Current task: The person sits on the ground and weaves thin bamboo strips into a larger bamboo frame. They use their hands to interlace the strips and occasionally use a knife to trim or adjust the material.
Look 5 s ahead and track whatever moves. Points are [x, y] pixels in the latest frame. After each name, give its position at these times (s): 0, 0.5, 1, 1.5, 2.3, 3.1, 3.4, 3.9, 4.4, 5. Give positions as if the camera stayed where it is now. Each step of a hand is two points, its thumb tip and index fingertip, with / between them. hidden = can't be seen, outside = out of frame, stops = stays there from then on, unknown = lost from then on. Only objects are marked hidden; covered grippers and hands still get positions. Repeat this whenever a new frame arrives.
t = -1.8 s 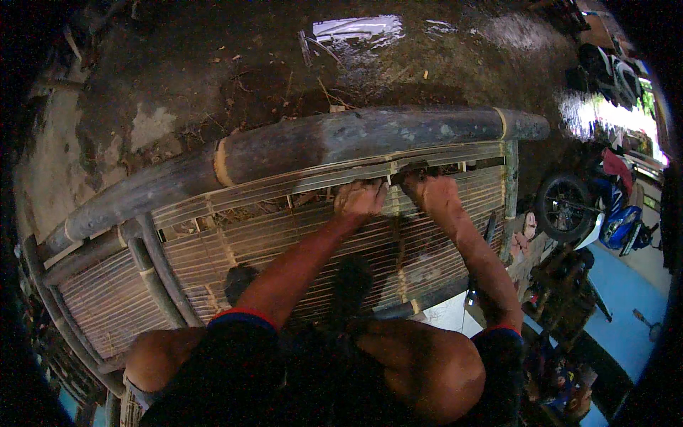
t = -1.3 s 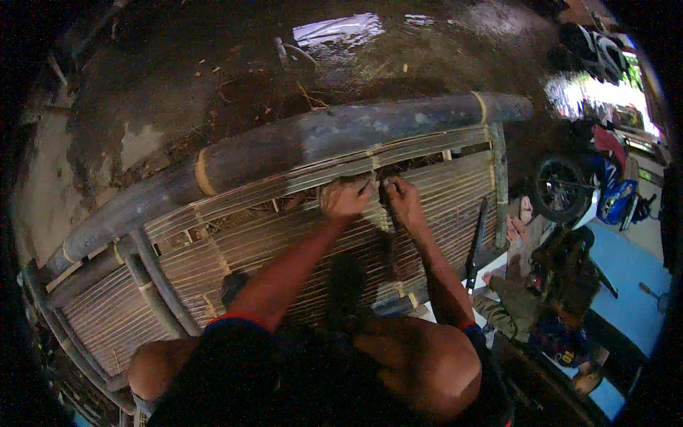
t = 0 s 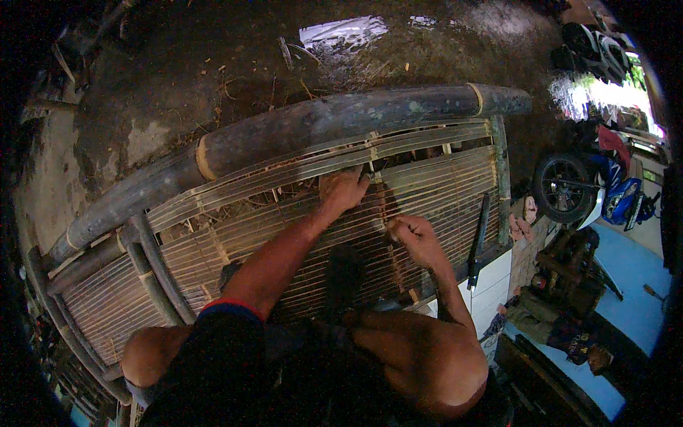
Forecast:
long dark-bladed knife: [480, 237] [480, 237] [480, 237] [480, 237] [480, 237] [480, 237] [478, 233] [524, 203] [532, 207] [483, 223]
left hand: [367, 178]/[359, 167] [369, 186]/[362, 182] [381, 208]/[396, 190] [364, 199]/[364, 181] [395, 189]/[397, 174] [379, 201]/[388, 186] [421, 177]/[427, 160] [413, 171]/[417, 160] [419, 182]/[413, 180] [409, 176]/[409, 157]
right hand: [392, 229]/[389, 229] [423, 155]/[416, 166] [407, 187]/[397, 195] [411, 203]/[404, 211] [423, 164]/[432, 155] [446, 182]/[460, 171] [465, 265]/[478, 260] [518, 210]/[526, 199] [525, 216]/[530, 209] [468, 250]/[466, 254]

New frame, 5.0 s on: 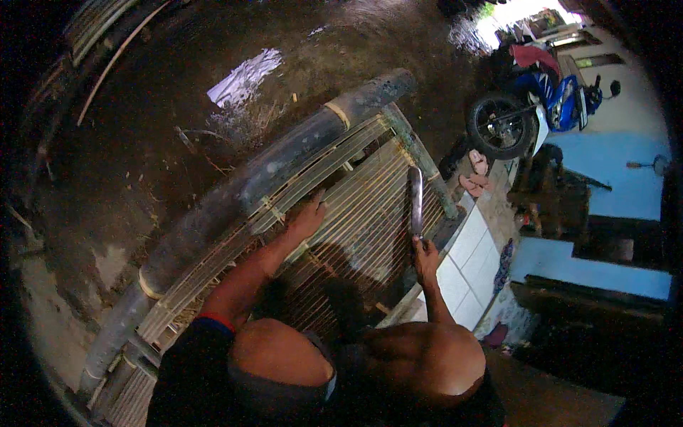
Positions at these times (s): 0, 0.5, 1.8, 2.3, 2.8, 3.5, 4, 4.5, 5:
left hand: [324, 207]/[318, 189] [318, 194]/[322, 184] [331, 172]/[326, 173] [341, 165]/[333, 174] [345, 181]/[335, 182] [343, 181]/[343, 172] [341, 181]/[339, 175] [344, 182]/[339, 180] [362, 198]/[364, 177]
right hand: [417, 240]/[419, 244] [370, 194]/[377, 176] [341, 174]/[343, 180] [339, 169]/[345, 178] [367, 165]/[371, 165] [351, 181]/[349, 179] [362, 180]/[364, 178] [389, 138]/[384, 147] [379, 161]/[379, 175]

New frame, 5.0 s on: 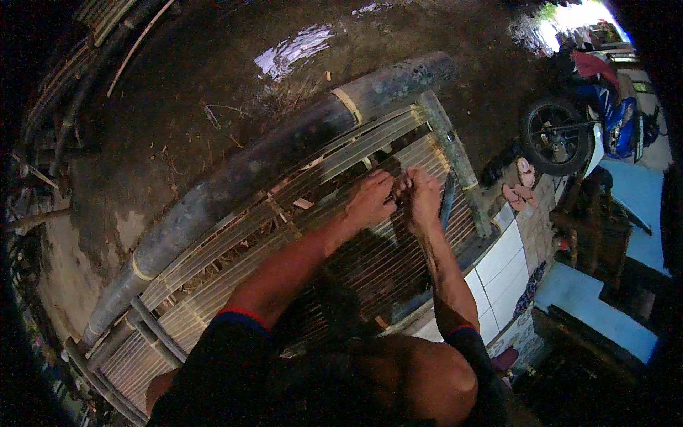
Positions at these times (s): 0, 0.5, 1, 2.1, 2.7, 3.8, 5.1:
long thin bamboo slat: hidden hidden [278, 211] [270, 214] [272, 217] [244, 254] [285, 221]
left hand: [389, 203]/[396, 181] [381, 220]/[387, 196] [298, 231]/[285, 214] [282, 231]/[265, 220] [284, 231]/[270, 220] [204, 280]/[185, 279] [219, 268]/[214, 260]
right hand: [413, 167]/[410, 184] [406, 180]/[402, 189] [382, 157]/[384, 152] [380, 156]/[382, 150] [380, 158]/[385, 154] [337, 184]/[339, 179] [393, 154]/[395, 151]

